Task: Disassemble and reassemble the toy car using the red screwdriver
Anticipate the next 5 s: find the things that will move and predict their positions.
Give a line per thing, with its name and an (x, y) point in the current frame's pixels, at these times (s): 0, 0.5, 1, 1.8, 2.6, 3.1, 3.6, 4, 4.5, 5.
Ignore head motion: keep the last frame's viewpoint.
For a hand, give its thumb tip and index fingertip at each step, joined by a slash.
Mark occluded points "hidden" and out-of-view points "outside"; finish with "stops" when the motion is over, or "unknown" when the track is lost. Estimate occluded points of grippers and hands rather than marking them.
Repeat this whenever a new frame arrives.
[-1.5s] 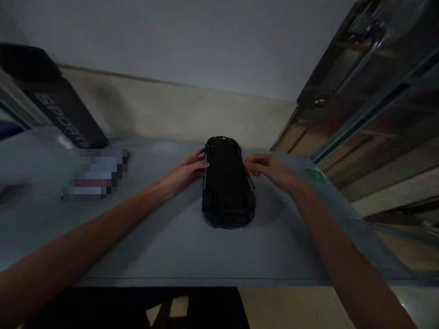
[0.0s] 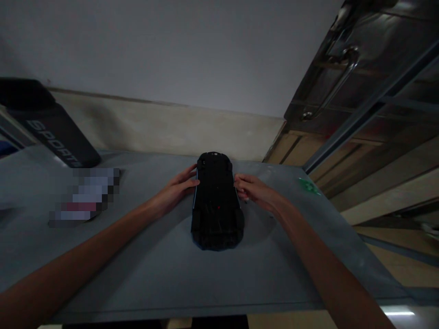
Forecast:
red screwdriver: (238, 189) (238, 189) (238, 189) (238, 189) (238, 189) (238, 189) (238, 189) (238, 189) (238, 189) (246, 172)
tiny screw: (272, 216) (272, 216) (272, 216) (272, 216) (272, 217) (260, 201) hidden hidden hidden hidden
right hand: (228, 187)/(240, 186) (227, 187)/(239, 186) (226, 186)/(240, 186) (240, 182)/(251, 183) (274, 215)/(270, 220) (258, 203)/(258, 207) (200, 181)/(200, 185) (199, 180)/(200, 185) (229, 161)/(227, 164) (244, 164)/(247, 164)

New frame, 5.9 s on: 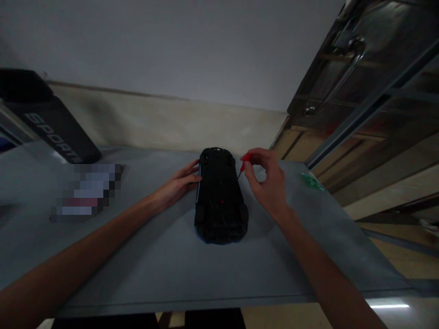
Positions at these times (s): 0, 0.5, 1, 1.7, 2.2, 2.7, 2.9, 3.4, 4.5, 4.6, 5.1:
red screwdriver: (244, 164) (252, 161) (254, 167) (252, 167) (251, 169) (254, 169) (252, 169) (251, 167) (257, 167) stops
right hand: (244, 162)/(245, 154) (244, 162)/(242, 156) (246, 164)/(241, 161) (244, 165)/(237, 156) (241, 165)/(235, 163) (243, 167)/(237, 155) (248, 165)/(240, 155) (244, 169)/(238, 156) (245, 163)/(245, 159) stops

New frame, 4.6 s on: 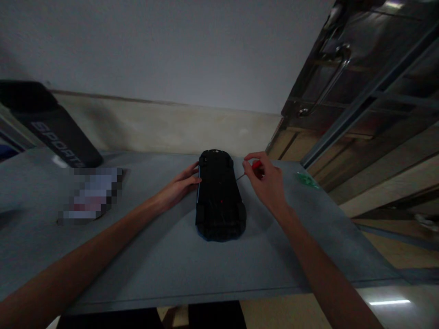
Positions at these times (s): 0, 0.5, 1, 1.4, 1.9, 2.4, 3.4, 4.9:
red screwdriver: (253, 167) (252, 166) (251, 166) (252, 163) (214, 163) (203, 161) (205, 164) (203, 166)
right hand: (244, 164)/(243, 162) (245, 164)/(244, 161) (244, 165)/(244, 164) (245, 156)/(245, 164) (203, 167)/(205, 172) (195, 169)/(200, 174) (195, 166)/(195, 168) (197, 165)/(193, 165)

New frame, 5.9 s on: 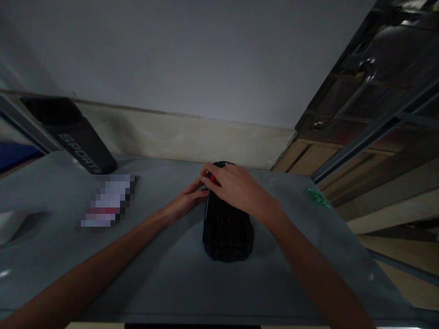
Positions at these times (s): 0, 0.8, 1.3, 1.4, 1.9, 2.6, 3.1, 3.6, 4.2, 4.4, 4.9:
red screwdriver: (213, 178) (210, 176) (213, 178) (213, 179) (215, 179) (211, 178) (267, 191) (252, 199) stops
left hand: (212, 192)/(214, 182) (211, 192)/(213, 185) (210, 193)/(214, 180) (210, 192)/(213, 178) (210, 192)/(213, 178) (211, 193)/(216, 182) (212, 193)/(218, 177) (211, 191)/(218, 176) (200, 194)/(205, 191) stops
right hand: (206, 178)/(202, 175) (206, 175)/(205, 177) (206, 179)/(203, 177) (207, 181)/(201, 177) (210, 180)/(206, 179) (205, 178)/(201, 177) (262, 170)/(264, 187) (248, 191)/(246, 191) stops

